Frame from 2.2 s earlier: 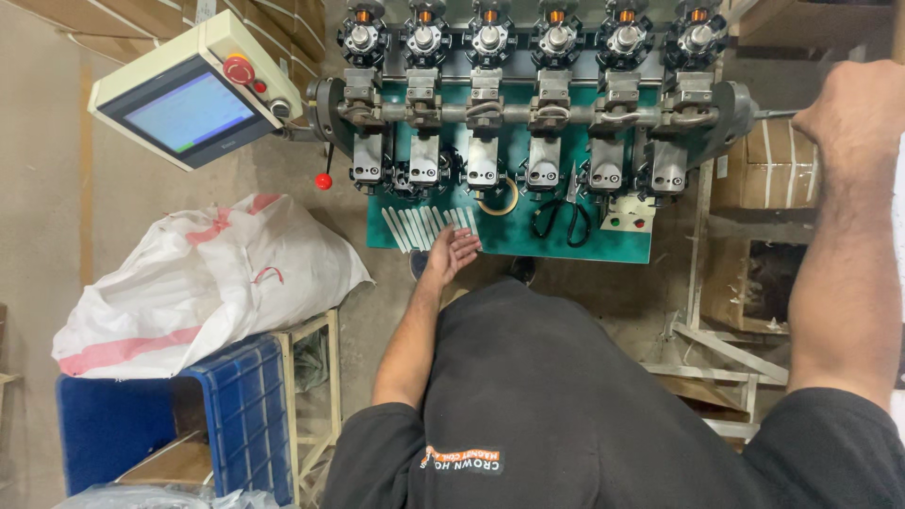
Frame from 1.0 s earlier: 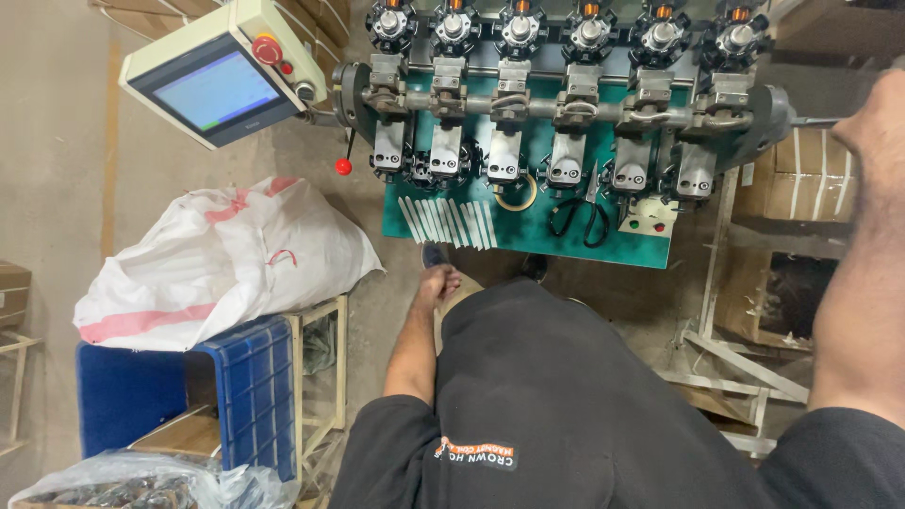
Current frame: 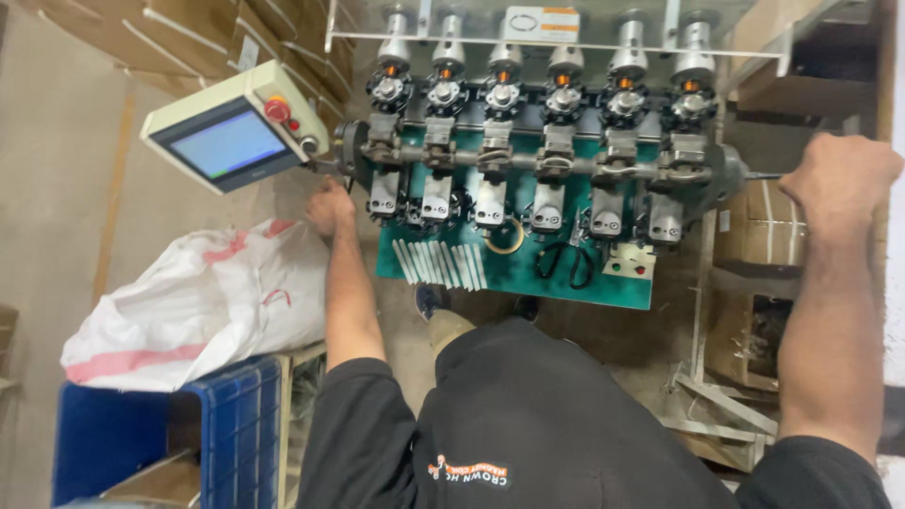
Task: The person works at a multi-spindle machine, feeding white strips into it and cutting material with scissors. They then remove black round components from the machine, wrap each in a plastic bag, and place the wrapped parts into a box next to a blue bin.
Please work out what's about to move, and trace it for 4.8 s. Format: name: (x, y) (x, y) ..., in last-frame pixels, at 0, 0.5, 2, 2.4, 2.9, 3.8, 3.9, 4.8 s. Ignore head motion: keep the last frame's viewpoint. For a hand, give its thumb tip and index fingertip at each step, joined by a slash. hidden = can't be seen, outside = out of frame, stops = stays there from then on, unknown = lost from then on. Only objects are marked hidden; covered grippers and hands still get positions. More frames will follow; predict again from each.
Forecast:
black-handled scissors: (568, 256) (568, 256) (568, 256) (568, 256) (568, 256) (568, 256) (570, 251) (656, 342)
black round stator with copper coil: (389, 89) (389, 89) (395, 84) (393, 142) (391, 206) (382, 205) stops
black round stator with copper coil: (445, 95) (445, 95) (449, 90) (445, 148) (440, 212) stops
black round stator with copper coil: (503, 98) (503, 98) (506, 95) (500, 154) (493, 219) stops
left hand: (325, 169)/(322, 188) (326, 171)/(318, 185) (332, 184)/(328, 197) (331, 188)/(339, 186) (331, 188)/(343, 184) (331, 183)/(354, 185) (334, 186)/(361, 186) (501, 297)/(497, 296)
right hand: (791, 184)/(819, 172) (775, 185)/(800, 173) (811, 185)/(823, 167) (739, 219)/(748, 222) (702, 200)/(716, 189) (551, 257)/(581, 263) (560, 249)/(573, 258) (651, 372)/(657, 364)

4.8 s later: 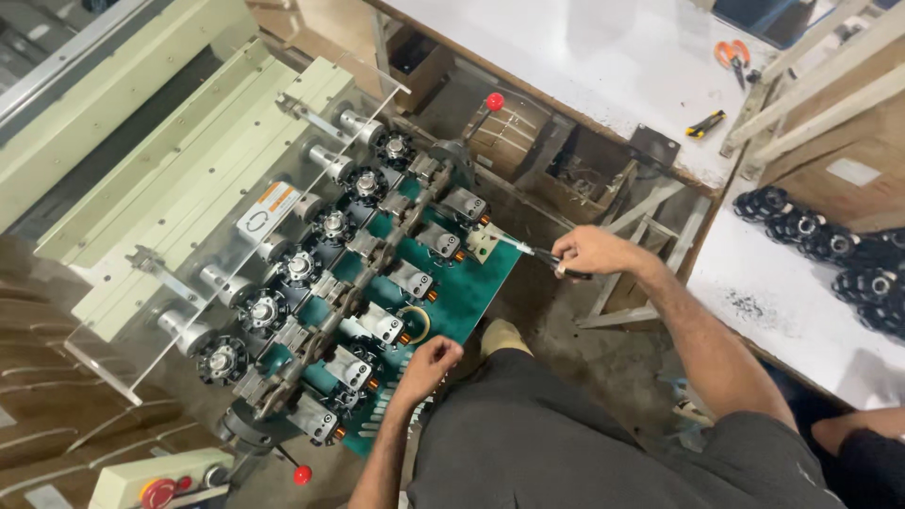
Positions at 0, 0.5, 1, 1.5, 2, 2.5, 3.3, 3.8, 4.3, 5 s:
black-handled scissors: (544, 256) (458, 130) (445, 136) (441, 139) (431, 148) (441, 146) (406, 193) (426, 178) (387, 216) (399, 219)
left hand: (457, 353)/(455, 357) (428, 185)/(427, 183) (399, 153)/(393, 162) (393, 164)/(389, 170) (385, 165)/(382, 170) (390, 180)/(387, 176) (354, 202)/(354, 205) (363, 218)/(364, 211) (330, 242)/(327, 251) (341, 262)/(336, 250)
right hand: (564, 270)/(560, 263) (478, 141)/(477, 118) (467, 132)/(466, 120) (461, 133)/(459, 122) (450, 143)/(450, 131) (463, 137)/(461, 127) (423, 186)/(421, 175) (443, 170)/(441, 160) (409, 210)/(397, 196) (414, 212)/(412, 199)

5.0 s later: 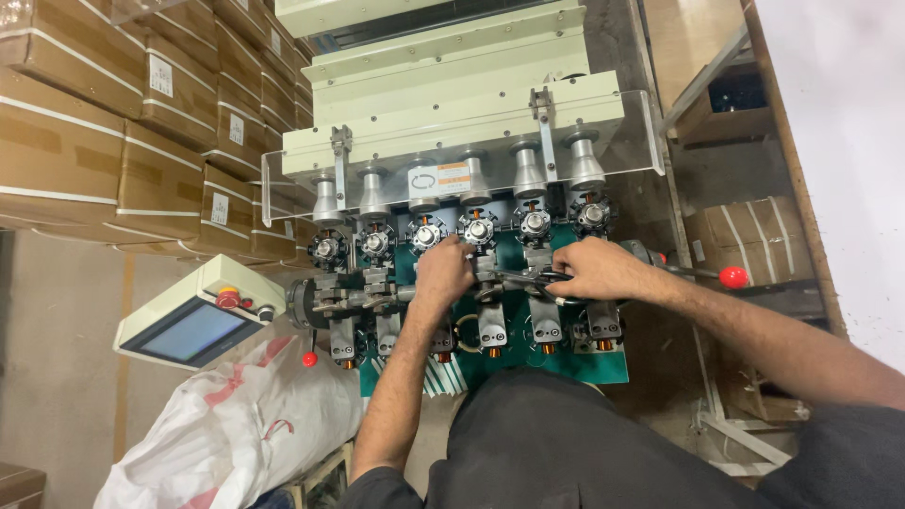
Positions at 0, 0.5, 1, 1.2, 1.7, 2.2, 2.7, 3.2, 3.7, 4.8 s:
black-handled scissors: (537, 280) (452, 277) (480, 285) (470, 276) (379, 281) (422, 285) (331, 284) (349, 297) (432, 376) (555, 365)
left hand: (466, 263)/(472, 250) (424, 244)/(423, 244) (412, 256)/(416, 248) (412, 263)/(419, 251) (378, 241)/(378, 238) (367, 269)/(375, 258) (330, 262)/(329, 261) (318, 255)/(318, 252) (322, 275)/(329, 261) unknown
right hand: (552, 291)/(566, 274) (470, 291)/(485, 271) (504, 294)/(520, 280) (494, 287)/(510, 272) (411, 292)/(432, 274) (455, 295)/(473, 280) (367, 295)/(383, 276) (392, 304)/(413, 291) (478, 381)/(480, 371) (527, 380)/(531, 379)

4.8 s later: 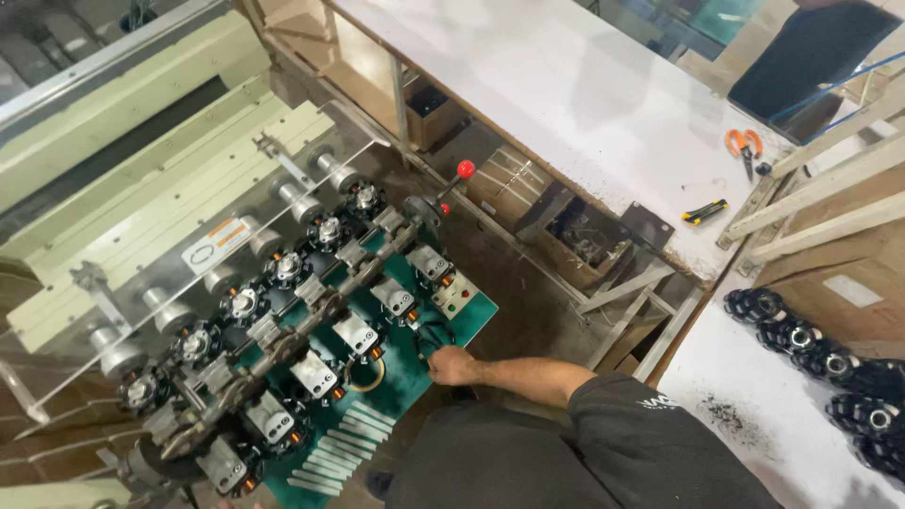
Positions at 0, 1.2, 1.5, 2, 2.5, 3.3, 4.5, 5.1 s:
black round stator with copper coil: (235, 474) (302, 481) (289, 479) (294, 491) (275, 476) (286, 474) (299, 500) (298, 479)
white tape strip: hidden (349, 422) (349, 422) (349, 422) (349, 422) (349, 422) (318, 465) (319, 452)
right hand: (428, 374)/(432, 371) (317, 447)/(333, 462) (349, 442)/(350, 441) (315, 437)/(316, 431) (315, 438)/(304, 435) (375, 428)/(379, 428) (347, 456)/(365, 453) (338, 461)/(320, 440)

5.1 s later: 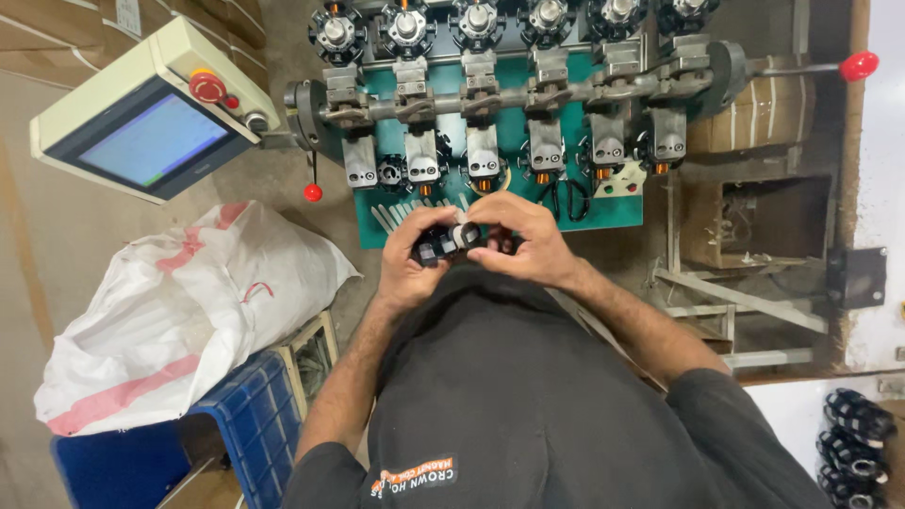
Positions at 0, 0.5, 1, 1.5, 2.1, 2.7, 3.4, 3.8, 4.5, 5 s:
black round stator with copper coil: (447, 242) (474, 224) (474, 210) (473, 194) stops
black round stator with copper coil: (423, 167) (423, 167) (424, 182) (432, 230) (416, 217) (431, 217) (402, 251) (411, 243) (434, 229) (482, 219)
white tape strip: (462, 214) (462, 214) (462, 214) (462, 214) (462, 214) (468, 220) (472, 225) (404, 219) (449, 217) hidden
left hand: (459, 253)/(451, 212) (432, 236)/(431, 228) (406, 145)/(429, 151) (437, 206)/(429, 197) (430, 211)/(428, 203) (410, 197)/(432, 197) (402, 237)/(409, 237) (420, 254)/(405, 222) (444, 241)/(436, 191) (426, 245)/(423, 241)
right hand: (479, 253)/(478, 223) (479, 218)/(480, 225) (454, 156)/(431, 169) (440, 193)/(430, 210) (465, 217)/(460, 211) (440, 208)/(437, 204) (458, 225)/(455, 232) (433, 221)/(439, 229) (468, 241)/(465, 209) (486, 212)/(484, 214)

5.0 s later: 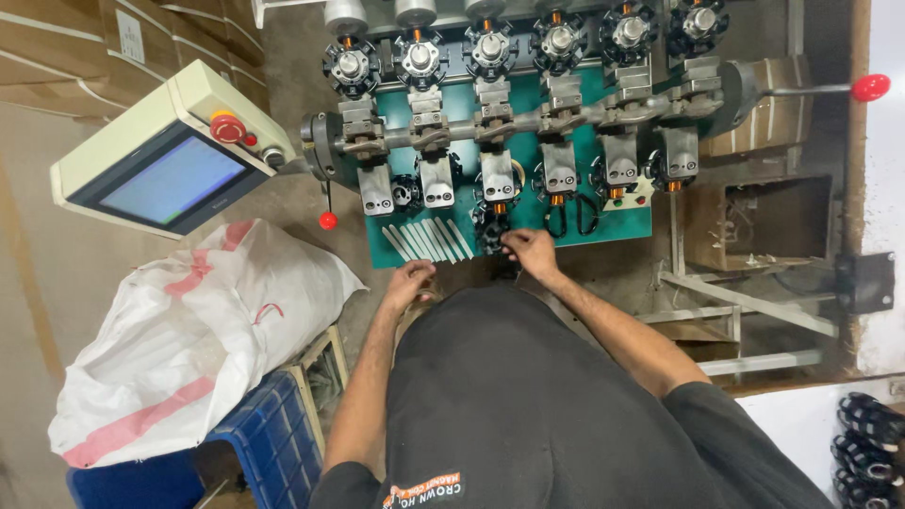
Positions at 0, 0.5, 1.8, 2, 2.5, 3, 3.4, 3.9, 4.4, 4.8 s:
black round stator with copper coil: (488, 215) (488, 215) (488, 215) (488, 215) (488, 215) (488, 215) (488, 215) (488, 215) (488, 215) (500, 237)
black round stator with copper coil: (493, 238) hidden hidden hidden (485, 212) (485, 212) (485, 212) (491, 219) (497, 226) (501, 231)
black round stator with copper coil: (498, 189) (501, 209) (438, 252) (438, 243) (422, 247) (407, 282) (403, 269) (457, 282) (493, 216) (502, 222)
white tape strip: (461, 239) (461, 239) (461, 239) (461, 239) (461, 239) (435, 235) (440, 249) (470, 264) hidden hidden
left hand: (438, 264)/(434, 259) (483, 185)/(494, 181) (434, 232)/(435, 219) (410, 224)/(439, 220) (434, 242)/(431, 238) (419, 287)/(406, 259) (427, 263)/(419, 239) (454, 287)/(448, 224) (501, 215)/(489, 194) (513, 218)/(501, 199)
right hand: (496, 230)/(495, 231) (533, 188)/(503, 202) (473, 236)/(468, 229) (452, 230)/(450, 220) (470, 257)/(474, 253) (437, 241)/(437, 249) (460, 259)/(468, 262) (486, 288)/(478, 261) (499, 224)/(503, 221) (508, 203)/(504, 215)

